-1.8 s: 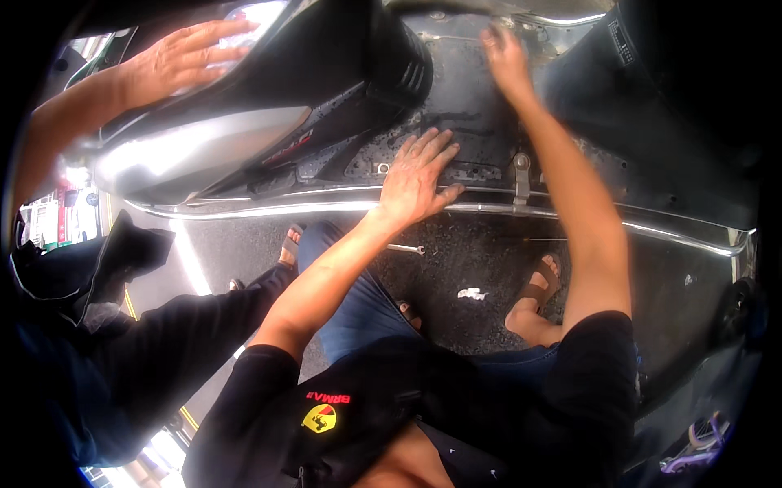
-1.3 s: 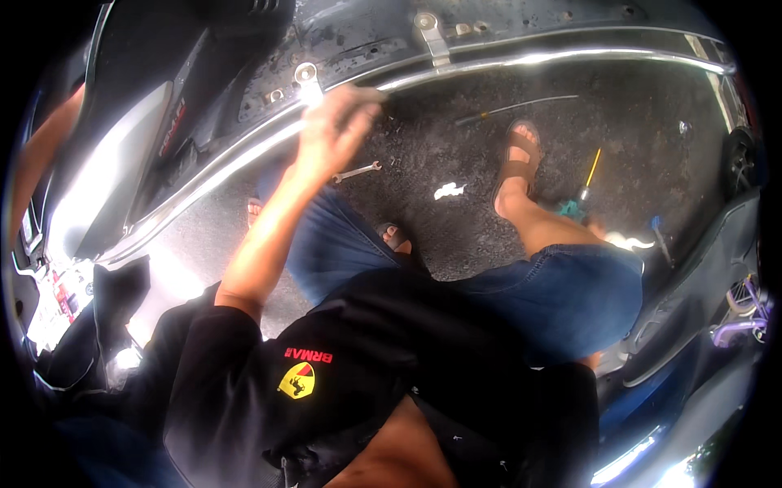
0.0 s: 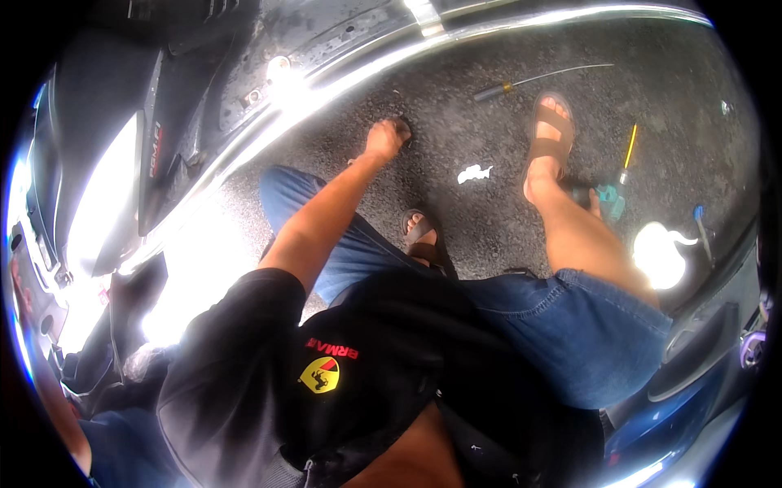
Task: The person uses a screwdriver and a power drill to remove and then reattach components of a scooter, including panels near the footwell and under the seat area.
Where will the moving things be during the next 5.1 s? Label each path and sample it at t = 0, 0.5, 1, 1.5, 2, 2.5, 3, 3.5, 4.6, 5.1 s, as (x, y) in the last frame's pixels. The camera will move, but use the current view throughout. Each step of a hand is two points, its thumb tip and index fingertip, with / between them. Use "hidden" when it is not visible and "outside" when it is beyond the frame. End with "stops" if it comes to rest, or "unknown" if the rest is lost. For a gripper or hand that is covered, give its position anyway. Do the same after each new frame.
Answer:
teal cordless drill with yellow bit: (607, 201) (636, 223) hidden (657, 133) (666, 159) (637, 22) hidden hidden outside outside
left hand: (408, 133)/(405, 130) (429, 146)/(426, 143) (411, 23)/(437, 19) (319, 3)/outside outside outside outside (434, 59)/(457, 55) (290, 33)/(305, 18) (300, 37)/(310, 23)
right hand: (536, 161)/(539, 161) (561, 206)/(566, 202) (747, 230)/(760, 206) (588, 222)/(615, 139) (613, 225)/(626, 156) (590, 96)/(611, 41) outside unknown

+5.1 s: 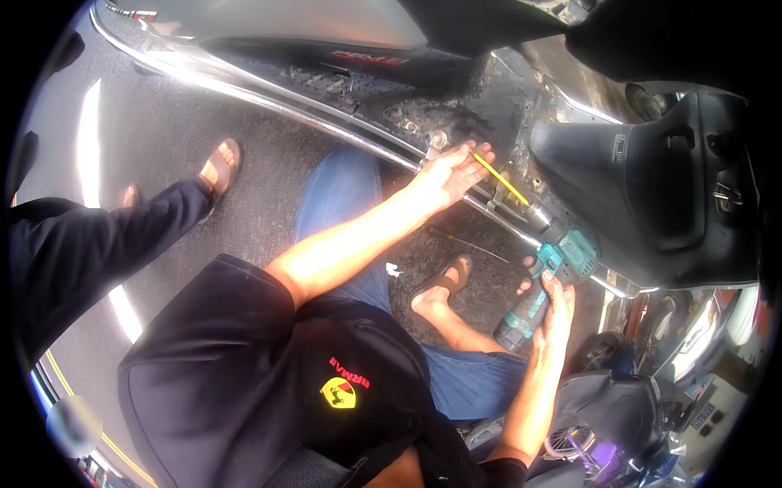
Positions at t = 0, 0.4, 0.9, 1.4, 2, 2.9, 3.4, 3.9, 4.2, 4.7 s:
teal cordless drill with yellow bit: (568, 254) (558, 219) (569, 143) (564, 134) (536, 100) (580, 308) (464, 356) (464, 357) (457, 377) (441, 376)
long screwdriver with dark handle: (470, 244) (470, 244) (470, 244) (470, 244) (470, 244) (470, 244) (470, 244) (474, 254) (430, 285) (418, 284)
left hand: (465, 144)/(472, 143) (455, 128)/(465, 124) (455, 127)/(466, 121) (460, 129)/(469, 121) (476, 163)/(463, 144) (470, 163)/(464, 138) (469, 175)/(470, 172) (433, 236)/(441, 224) (385, 278)/(391, 270) (370, 254)/(380, 242)
right hand: (545, 271)/(546, 254) (536, 241)/(548, 221) (550, 179)/(558, 169) (549, 170)/(555, 162) (541, 144)/(544, 138) (563, 333)/(572, 320) (459, 371)/(473, 361) (460, 375)/(474, 367) (446, 388)/(460, 386) (431, 382)/(447, 385)

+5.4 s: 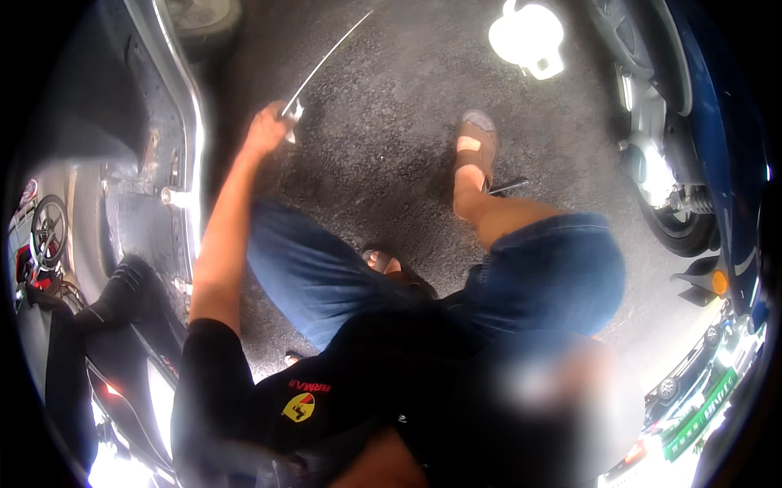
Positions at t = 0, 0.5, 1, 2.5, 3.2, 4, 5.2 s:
teal cordless drill with yellow bit: hidden hidden hidden hidden (565, 220) (585, 278) hidden
long screwdriver with dark handle: (315, 71) (293, 99) (302, 96) (273, 253) (369, 222) (494, 187) outside
small clear plastic box of screws: (504, 228) (504, 228) (504, 228) (504, 228) (504, 228) (503, 224) outside
left hand: (290, 121)/(285, 108) (288, 148)/(283, 142) (291, 146)/(282, 143) (305, 297)/(305, 296) (412, 274)/(396, 273) (522, 224)/(473, 223) outside
right hand: (563, 215)/(574, 211) (505, 162)/(521, 156) (448, 162)/(464, 156) (544, 200)/(558, 190) (565, 219)/(579, 211) (582, 295)/(584, 290) (629, 330)/(625, 314)

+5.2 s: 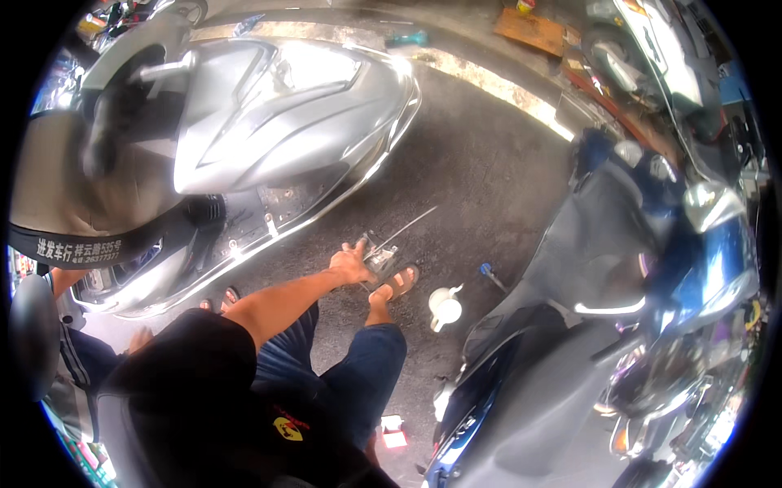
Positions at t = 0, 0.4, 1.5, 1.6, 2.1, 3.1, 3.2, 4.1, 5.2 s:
teal cordless drill with yellow bit: hidden hidden (567, 101) (564, 92) (547, 54) (402, 1) (394, 3) (315, 31) (307, 49)
long screwdriver with dark handle: (395, 234) (499, 144) (455, 21) hidden hidden hidden hidden hidden hidden
small clear plastic box of screws: (380, 260) (490, 175) (458, 16) (458, 13) (455, 4) hidden hidden hidden hidden
left hand: (376, 285)/(363, 239) (486, 190)/(461, 156) (461, 29)/(444, 23) (462, 26)/(445, 19) (440, 42)/(432, 51) (308, 129)/(315, 141) (307, 132)/(315, 144) (318, 179)/(323, 190) (303, 99)/(304, 101)
right hand: (362, 431)/(368, 427) (448, 391)/(450, 386) (565, 100)/(565, 108) (560, 82)/(565, 89) (545, 52)/(555, 54) (404, 3)/(405, 3) (398, 4)/(399, 3) (321, 32)/(322, 33) (313, 43)/(309, 45)

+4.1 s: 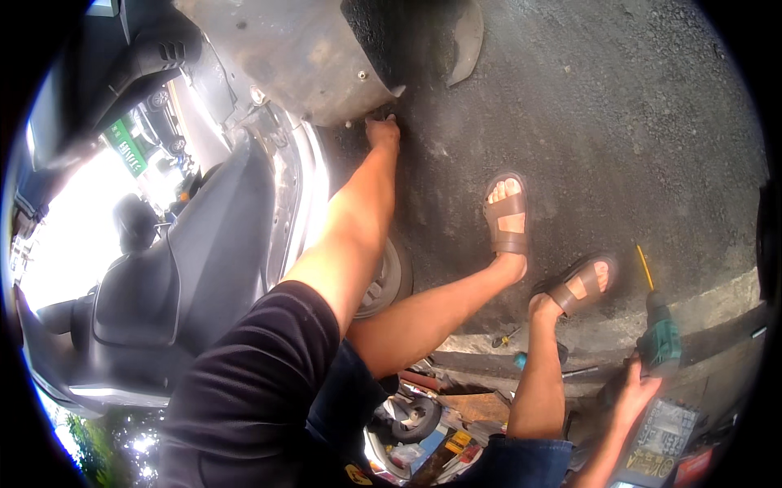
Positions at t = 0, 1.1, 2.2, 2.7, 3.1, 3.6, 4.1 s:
teal cordless drill with yellow bit: (660, 342) (643, 299) hidden outside (115, 42) (95, 137) (125, 174)
left hand: (385, 109)/(369, 112) (500, 195)/(506, 188) (189, 115)/(202, 101) (231, 103)/(237, 92) (224, 76)/(220, 73) (221, 79)/(224, 75) (184, 68)/(187, 52)
right hand: (636, 351)/(645, 341) (628, 328)/(644, 312) unknown

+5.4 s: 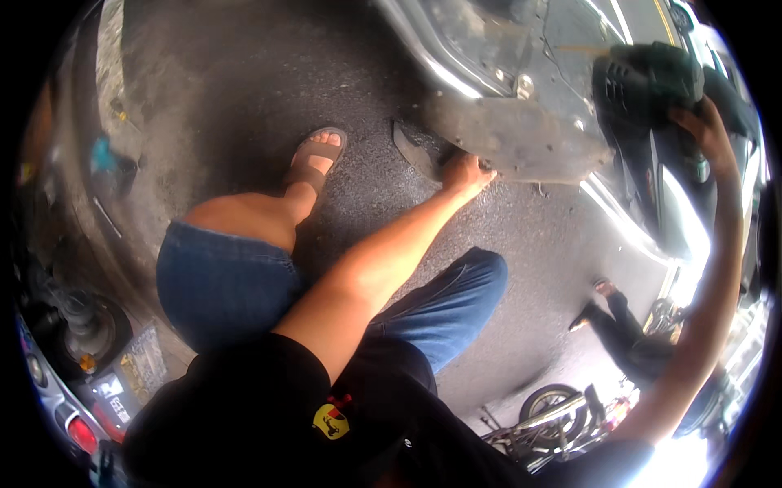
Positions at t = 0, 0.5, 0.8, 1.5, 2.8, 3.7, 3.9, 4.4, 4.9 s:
teal cordless drill with yellow bit: (657, 79) (546, 319) (469, 347) (474, 344) (457, 322) (426, 451) (395, 443) (355, 285) hidden
dusty curved grey scooter panel: (513, 140) (482, 133) (448, 2) outside (525, 154) (525, 154) (525, 154) hidden hidden
left hand: (492, 169)/(475, 143) (529, 89)/(494, 87) outside outside (301, 320)/(287, 259) unknown
right hand: (668, 99)/(666, 85) (532, 329)/(534, 325) (460, 359)/(463, 356) (463, 357)/(478, 352) (449, 331)/(445, 328) (407, 466)/(423, 449) (385, 470)/(406, 447) (346, 364)/(372, 324) unknown

